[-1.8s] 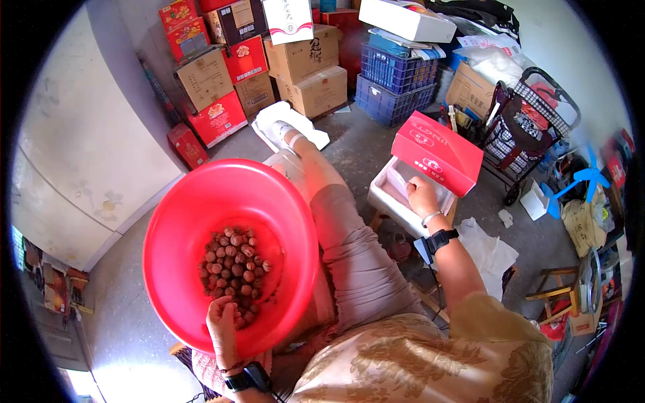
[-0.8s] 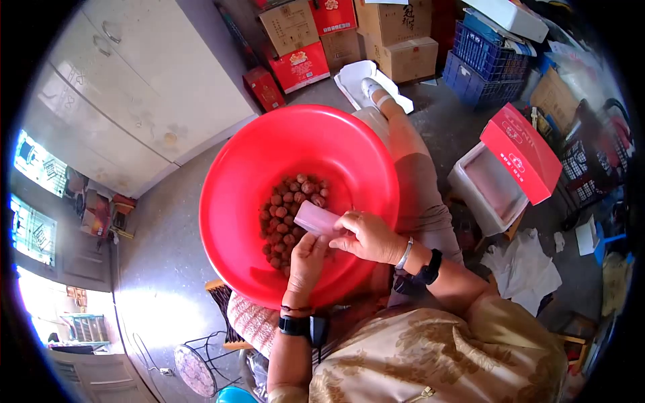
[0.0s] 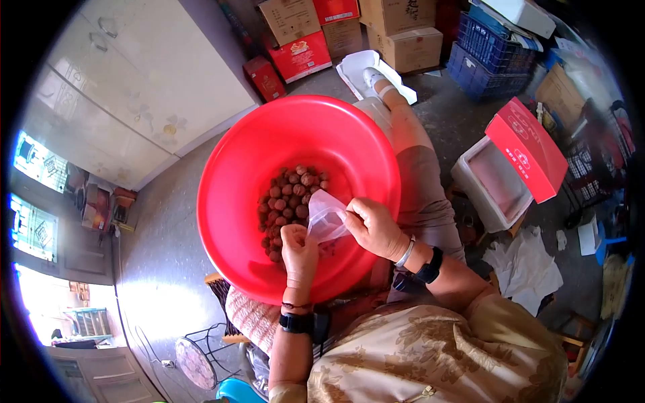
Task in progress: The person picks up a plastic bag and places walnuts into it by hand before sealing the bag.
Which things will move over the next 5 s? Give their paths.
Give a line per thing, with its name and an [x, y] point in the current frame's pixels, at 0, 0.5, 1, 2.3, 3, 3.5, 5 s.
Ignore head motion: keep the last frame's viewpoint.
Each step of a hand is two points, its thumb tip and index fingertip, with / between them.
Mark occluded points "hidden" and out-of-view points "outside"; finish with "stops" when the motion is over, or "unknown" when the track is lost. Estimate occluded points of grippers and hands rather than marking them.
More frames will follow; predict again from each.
left hand: [309, 233]/[305, 229] [314, 230]/[312, 221] [308, 231]/[307, 216] [309, 256]/[307, 250] [290, 226]/[295, 224] [309, 224]/[305, 209] [328, 258]/[324, 245]

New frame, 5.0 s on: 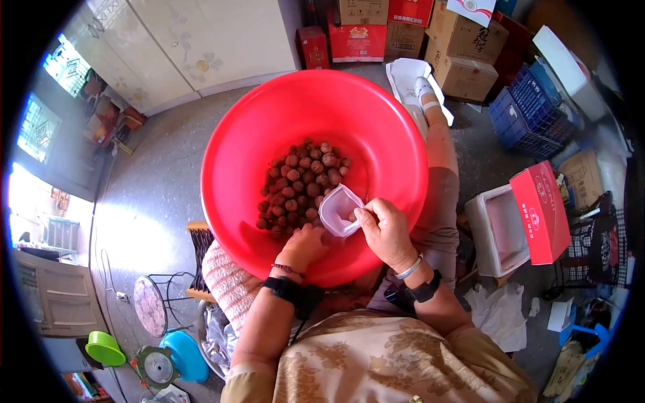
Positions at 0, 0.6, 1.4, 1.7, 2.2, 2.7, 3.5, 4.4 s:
left hand: [324, 245]/[324, 231] [320, 238]/[317, 231] [331, 239]/[336, 229] [331, 234]/[337, 223] [307, 192]/[306, 185] [298, 190]/[312, 191] [308, 194]/[305, 184] [313, 215]/[316, 206]

